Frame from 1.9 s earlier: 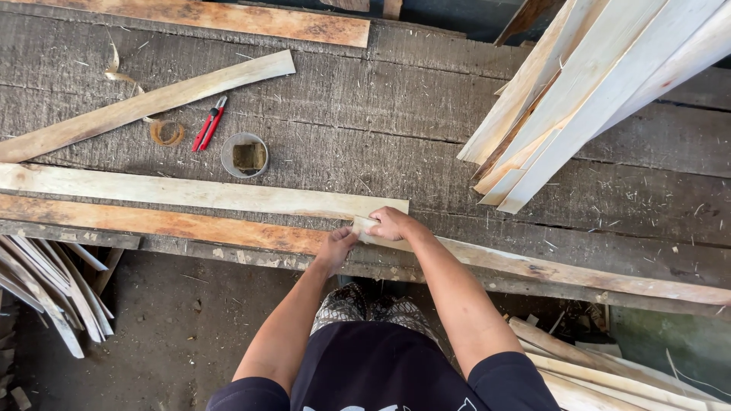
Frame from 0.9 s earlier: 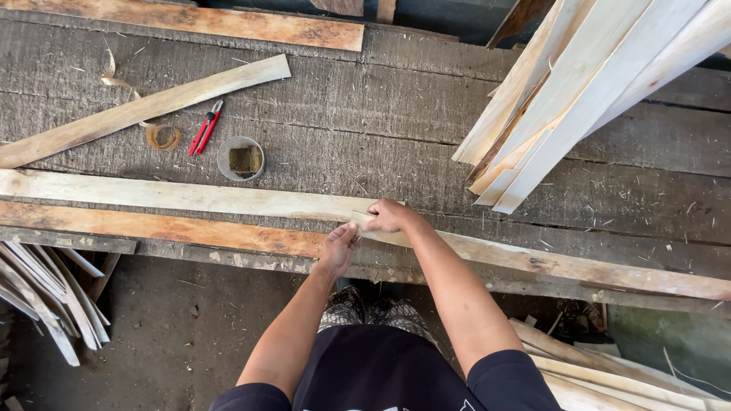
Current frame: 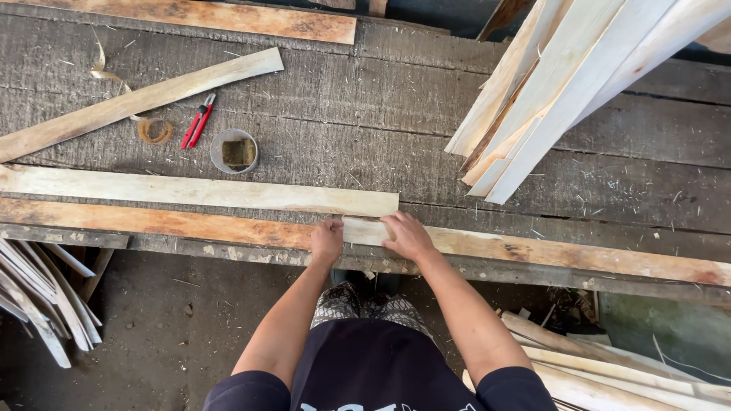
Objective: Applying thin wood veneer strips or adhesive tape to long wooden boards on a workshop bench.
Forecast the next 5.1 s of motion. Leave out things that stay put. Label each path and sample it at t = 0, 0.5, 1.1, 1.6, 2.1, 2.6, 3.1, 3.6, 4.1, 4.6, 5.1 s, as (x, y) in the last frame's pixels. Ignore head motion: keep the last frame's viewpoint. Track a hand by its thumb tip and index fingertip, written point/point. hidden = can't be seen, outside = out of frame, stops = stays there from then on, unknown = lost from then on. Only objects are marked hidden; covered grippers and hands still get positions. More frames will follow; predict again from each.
long veneer strip with brown knots: (543, 252) (538, 257) (543, 254) (547, 256) (547, 256) (549, 256) (553, 256) (547, 257) (540, 254) (520, 259) (520, 259)
pale cream veneer strip: (192, 191) (192, 191) (192, 191) (192, 191) (192, 191) (192, 191) (192, 191) (192, 191) (192, 191) (192, 191) (175, 188)
left hand: (337, 227)/(339, 225) (360, 244)/(357, 234) (374, 254)/(374, 234) (377, 253)/(381, 232) (377, 253)/(380, 233) (377, 253)/(380, 233) (377, 250)/(380, 231) (376, 250)/(380, 229) (381, 257)/(379, 234) (375, 245)/(372, 230) (280, 211)/(272, 211)
right hand: (382, 246)/(383, 220) (386, 239)/(383, 232) (391, 257)/(396, 228) (399, 256)/(406, 225) (399, 255)/(407, 227) (406, 251)/(408, 229) (408, 252)/(414, 232) (408, 251)/(419, 238) (410, 249)/(420, 235) (410, 247)/(415, 237) (305, 216)/(304, 180)

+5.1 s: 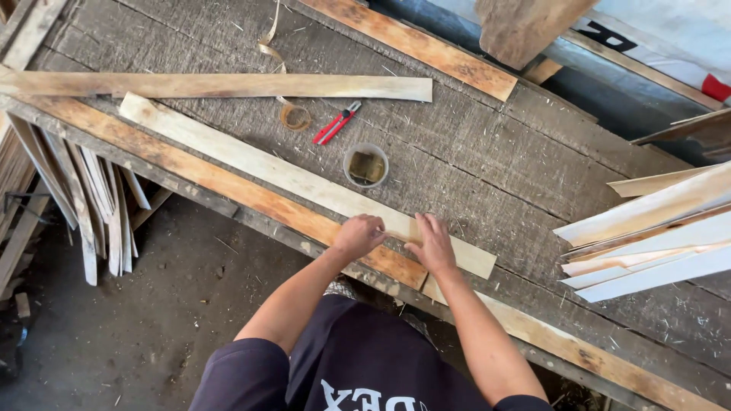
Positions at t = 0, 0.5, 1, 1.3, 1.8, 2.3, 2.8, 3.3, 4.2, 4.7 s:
pale cream veneer strip: (308, 186) (298, 189) (294, 195) (310, 175) (317, 164) (330, 145) (338, 138) (351, 133) (417, 95) (448, 86)
left hand: (388, 236)/(379, 232) (366, 228)/(370, 215) (379, 223)/(374, 221) (392, 235)/(396, 197) (391, 203)/(404, 170) (400, 184)/(405, 163) (388, 168)/(409, 161) (380, 153)/(397, 128) (430, 125)/(441, 85) (461, 115)/(470, 75)
right hand: (407, 246)/(419, 212) (408, 242)/(416, 228) (421, 236)/(427, 236) (442, 234)/(449, 232) (441, 225)/(467, 190) (447, 198)/(447, 179) (452, 195)/(450, 180) (439, 177)/(460, 149) (481, 140)/(502, 103) (487, 128)/(501, 92)

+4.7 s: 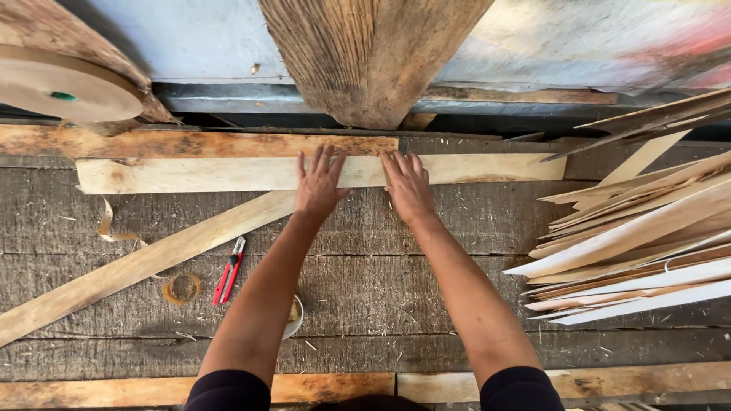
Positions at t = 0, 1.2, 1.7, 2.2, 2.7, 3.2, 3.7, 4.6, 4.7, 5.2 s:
pale cream veneer strip: (323, 172) (464, 160) (565, 160) (563, 162) (602, 164) (601, 163) (605, 163) (567, 168) stops
left hand: (354, 192)/(344, 147) (355, 185)/(352, 142) (373, 165)/(341, 122) (353, 169)/(341, 147) (381, 184)/(377, 152) (384, 184)/(388, 157) (385, 187)/(382, 158) (377, 261)/(372, 235) (376, 267)/(370, 241) (360, 304)/(358, 282)
right hand: (388, 191)/(384, 151) (429, 183)/(438, 136) (450, 170)/(447, 137) (433, 175)/(448, 134) (454, 171)/(447, 139) (449, 174)/(447, 136) (447, 175)/(448, 143) (411, 243)/(414, 220) (408, 253)/(410, 227) (391, 288)/(392, 263)

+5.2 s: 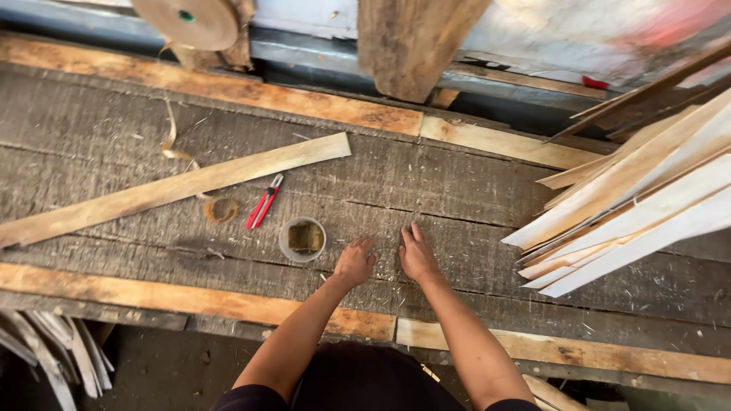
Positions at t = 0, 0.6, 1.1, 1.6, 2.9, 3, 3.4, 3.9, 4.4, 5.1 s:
tan veneer strip with notched edge: (166, 190) (166, 190) (166, 190) (179, 208) (288, 198) (293, 201) (294, 209) (278, 199) stops
red utility knife: (264, 202) (264, 202) (264, 202) (264, 202) (264, 202) (264, 202) (264, 202) (264, 202) (264, 202) (261, 218)
left hand: (375, 255)/(374, 237) (290, 220)/(285, 223) (261, 191)/(265, 198) (269, 194)/(270, 197) (340, 213)/(346, 215) (340, 215)/(347, 215) (341, 223)/(349, 221) (366, 249)/(362, 238) (288, 234)/(286, 244) (263, 239)/(254, 230)
right hand: (402, 247)/(405, 227) (346, 247)/(345, 229) (328, 217)/(329, 205) (328, 192)/(324, 191) (448, 227)/(438, 226) (449, 229)/(439, 227) (448, 234)/(438, 232) (425, 238)/(414, 242) (370, 243)/(364, 243) (315, 251)/(317, 238)

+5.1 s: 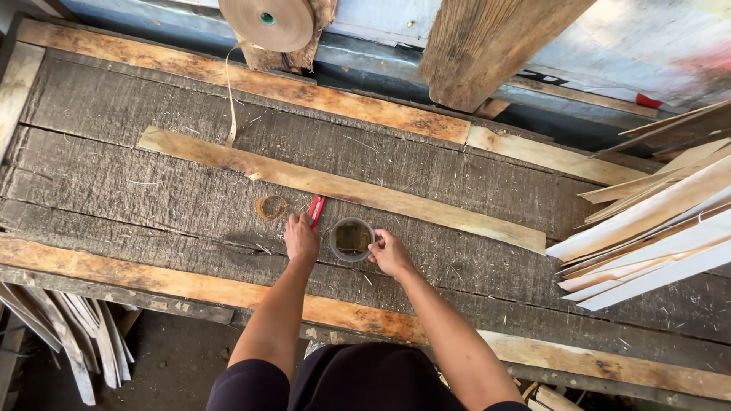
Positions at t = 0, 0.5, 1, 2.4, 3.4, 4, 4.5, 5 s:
red utility knife: (316, 209) (320, 220) (316, 242) (477, 193) (474, 161) stops
clear plastic cup with sponge: (352, 240) (356, 236) (356, 235) (361, 224) stops
left hand: (317, 230)/(309, 220) (315, 227)/(316, 229) (306, 250)/(311, 253) (436, 186)/(430, 173) (458, 153)/(469, 133) (449, 146)/(468, 134) stops
right hand: (369, 245)/(370, 233) (374, 246)/(381, 226) (374, 241)/(379, 230) (467, 196)/(470, 197) (469, 174)/(477, 157) (462, 177)/(476, 154) (462, 173)/(473, 154) (469, 175)/(475, 160)

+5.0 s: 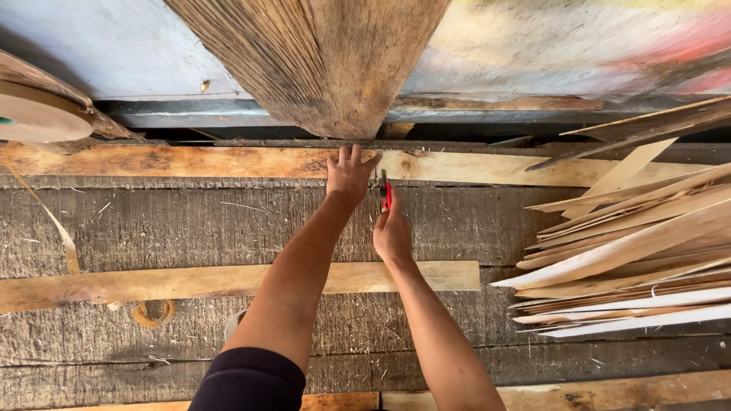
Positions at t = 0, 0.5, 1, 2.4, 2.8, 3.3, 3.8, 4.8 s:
red utility knife: (386, 195) (445, 195) (466, 198) (433, 202) (433, 203) (431, 202) (415, 190) (406, 189)
left hand: (356, 176)/(379, 151) (376, 182)/(380, 154) (381, 180)/(376, 153) (360, 178)/(359, 156) (353, 184)/(356, 159) (354, 180)/(362, 160) (364, 180)/(364, 161) (349, 189)/(362, 161)
right hand: (387, 209)/(393, 187) (437, 204)/(457, 188) (455, 204)/(481, 192) (431, 214)/(437, 205) (431, 215)/(438, 205) (429, 215)/(437, 205) (417, 203)/(420, 187) (407, 201)/(409, 179)

